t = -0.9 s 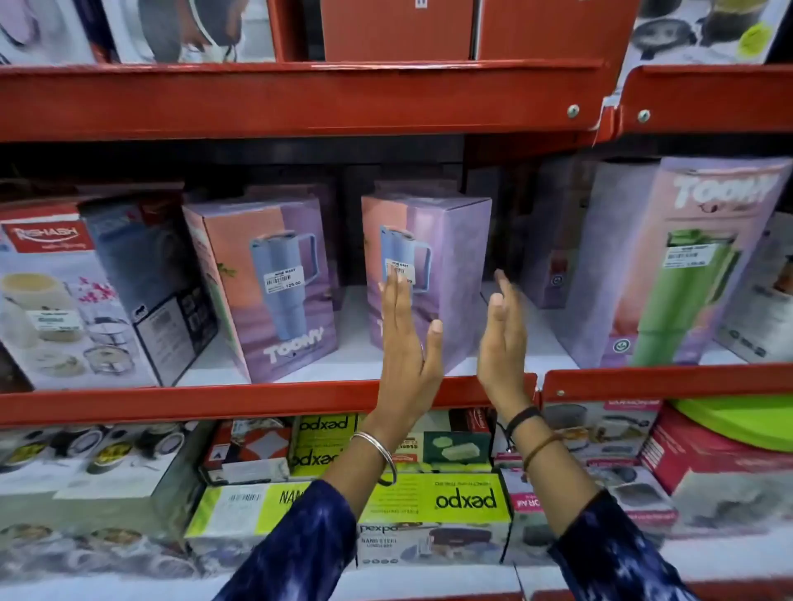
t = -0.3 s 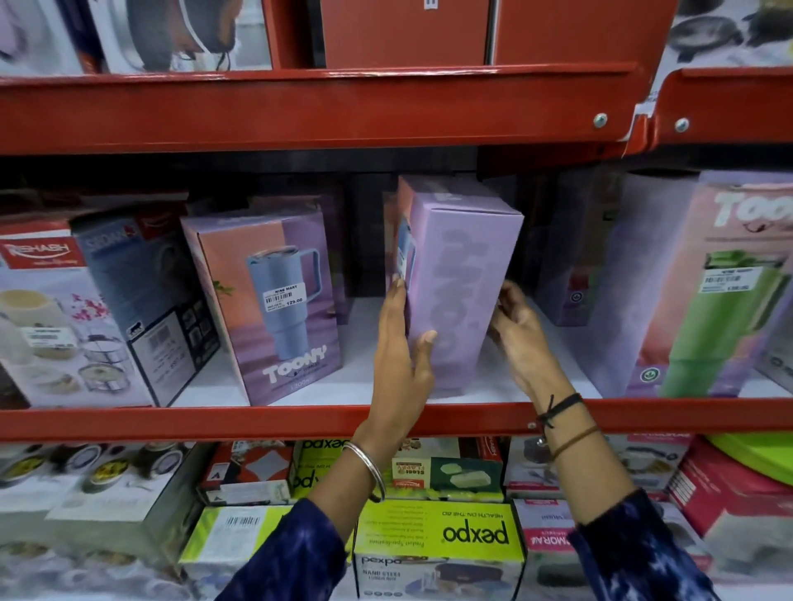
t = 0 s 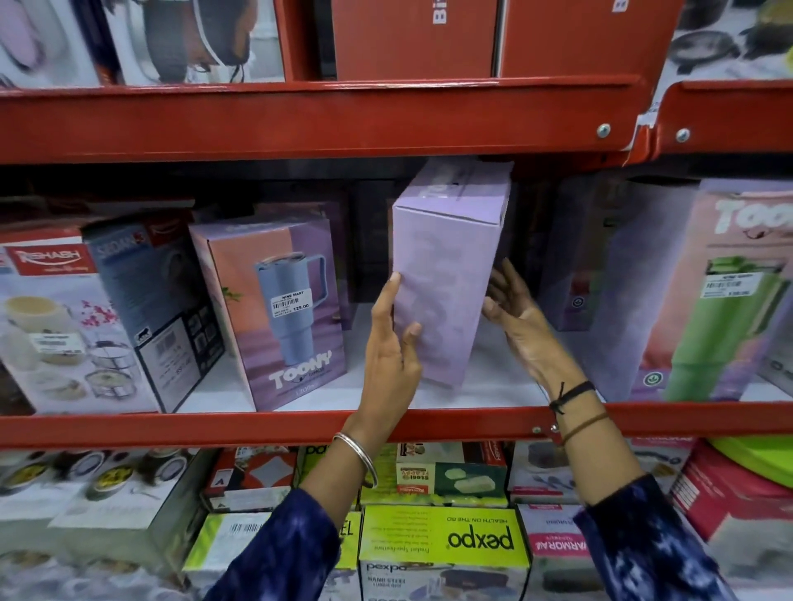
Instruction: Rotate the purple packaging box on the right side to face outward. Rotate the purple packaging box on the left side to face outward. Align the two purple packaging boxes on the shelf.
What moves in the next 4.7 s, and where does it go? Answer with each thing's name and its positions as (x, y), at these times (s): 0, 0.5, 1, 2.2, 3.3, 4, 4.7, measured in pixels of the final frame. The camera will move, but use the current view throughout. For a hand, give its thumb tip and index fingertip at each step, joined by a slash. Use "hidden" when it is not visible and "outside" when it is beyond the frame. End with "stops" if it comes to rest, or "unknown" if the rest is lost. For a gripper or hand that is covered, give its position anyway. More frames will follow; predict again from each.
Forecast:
purple Toony tumbler box: (449, 275) (449, 295) (435, 303) stops
purple Toony tumbler box: (274, 311) (274, 311) (274, 311) (266, 305) (264, 303) (264, 313) (259, 322)
left hand: (415, 322)/(402, 268) (421, 319)/(387, 260) (391, 326)/(377, 271) (222, 307)/(241, 296) (160, 300)/(213, 275) (157, 335)/(211, 297) (173, 364)/(190, 328)
right hand: (474, 302)/(497, 264) (481, 312)/(498, 296) (471, 318)/(484, 300) (249, 362)/(272, 322) (313, 335)/(331, 282) (346, 328)/(340, 328) (366, 351)/(349, 341)

